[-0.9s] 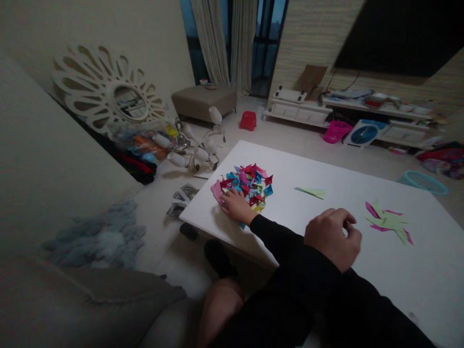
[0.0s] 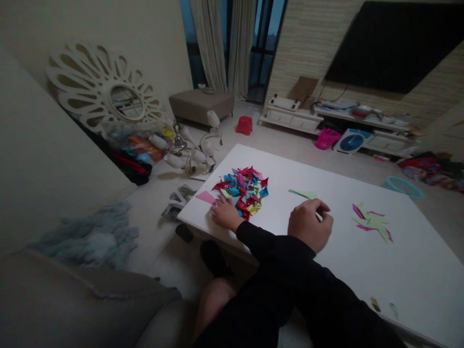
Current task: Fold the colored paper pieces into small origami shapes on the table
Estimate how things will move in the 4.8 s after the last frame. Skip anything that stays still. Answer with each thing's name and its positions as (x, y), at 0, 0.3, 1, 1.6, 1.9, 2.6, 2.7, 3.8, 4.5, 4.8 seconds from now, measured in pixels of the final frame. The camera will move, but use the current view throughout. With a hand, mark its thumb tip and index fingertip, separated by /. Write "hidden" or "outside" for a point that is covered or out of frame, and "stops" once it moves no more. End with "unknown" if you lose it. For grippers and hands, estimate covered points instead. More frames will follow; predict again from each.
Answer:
pink paper airplane: (207, 197) (207, 195) (296, 199) (355, 218) (365, 221) (364, 217) (365, 217) (355, 220) (369, 224) (370, 223)
left hand: (326, 215)/(331, 213) (324, 213)/(329, 211) (329, 217)/(335, 215) (347, 231)/(348, 232) (359, 238)/(354, 232) (364, 245)/(357, 234) (367, 246)/(357, 234) (355, 240)/(353, 235) (365, 252)/(359, 237) (370, 249)/(361, 236)
right hand: (214, 215)/(214, 211) (213, 211)/(213, 208) (318, 223)/(316, 222) (356, 237)/(353, 238) (362, 239)/(360, 243) (368, 238)/(359, 239) (368, 237)/(360, 238) (364, 239)/(361, 238) (367, 239)/(372, 239) (374, 238)/(373, 240)

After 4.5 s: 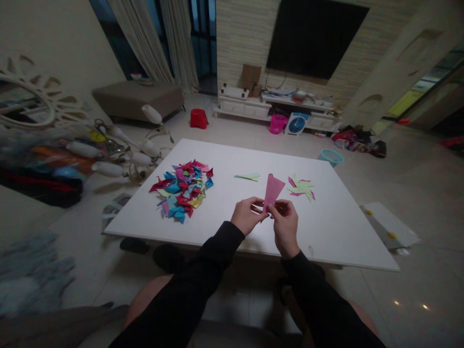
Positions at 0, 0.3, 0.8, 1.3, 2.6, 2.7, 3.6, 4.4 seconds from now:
pink paper airplane: (273, 191) (272, 189) (271, 189) (271, 188) (270, 190) (268, 190) (284, 195) (296, 201)
right hand: (269, 204)/(276, 203) (271, 201)/(274, 203) (272, 201)/(274, 202) (271, 201)/(274, 202) (270, 202)/(270, 204) (270, 202)/(270, 205) (275, 201)/(281, 201) (286, 198)/(289, 199)

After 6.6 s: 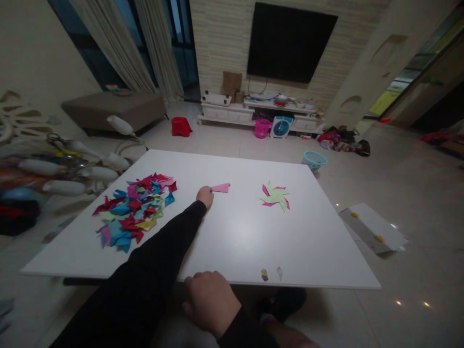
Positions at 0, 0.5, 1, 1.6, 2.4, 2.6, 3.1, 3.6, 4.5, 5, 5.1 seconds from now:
light blue paper airplane: hidden hidden hidden hidden (126, 209) (130, 196) (211, 213) (219, 215) (208, 222) stops
left hand: (211, 193)/(214, 191) (166, 192)/(168, 189) unknown
right hand: (185, 307)/(190, 295) (179, 307)/(181, 294) (180, 308)/(180, 296) (176, 306)/(177, 295) (176, 308)/(176, 296) (177, 304)/(176, 292) (200, 230)/(212, 207) (217, 221)/(220, 218) (214, 225)/(218, 225) stops

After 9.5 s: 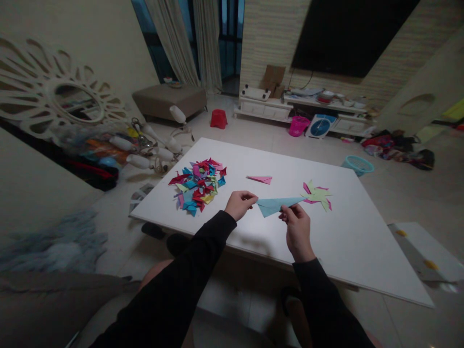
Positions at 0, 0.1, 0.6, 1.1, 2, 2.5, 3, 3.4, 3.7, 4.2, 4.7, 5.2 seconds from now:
light blue paper airplane: (275, 205) (275, 205) (275, 205) (276, 206) (276, 207) (269, 214) (267, 185) (256, 177) (253, 178) (261, 178) stops
light blue paper airplane: hidden hidden hidden hidden hidden hidden (183, 196) (183, 196) (183, 196) (183, 196) (181, 195) (210, 198)
left hand: (258, 199)/(258, 200) (258, 199)/(258, 201) (258, 199)/(258, 200) (259, 201)/(259, 200) (263, 204)/(264, 199) (264, 207)/(265, 205) (258, 219)/(262, 217) (256, 209)/(260, 209) (261, 206)/(263, 207) (261, 202)/(266, 200) (259, 199)/(262, 199) (259, 199)/(263, 195)
right hand: (282, 206)/(284, 209) (282, 205)/(284, 210) (282, 206)/(284, 209) (283, 205)/(285, 209) (278, 205)/(281, 207) (269, 207)/(272, 206) (266, 189)/(263, 188) (256, 178)/(255, 180) (252, 181)/(253, 182) (191, 195)/(190, 194) (187, 190)/(187, 193) unknown

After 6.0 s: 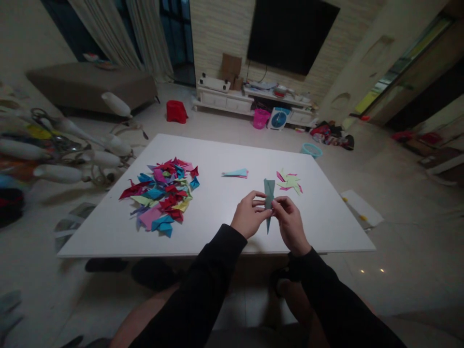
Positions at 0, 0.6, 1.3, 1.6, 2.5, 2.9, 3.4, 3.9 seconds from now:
left hand: (274, 212)/(267, 199) (276, 211)/(262, 197) (267, 205)/(254, 195) (273, 208)/(259, 197) (275, 211)/(260, 199) (274, 212)/(263, 199) (269, 214)/(264, 199) (270, 211)/(266, 197)

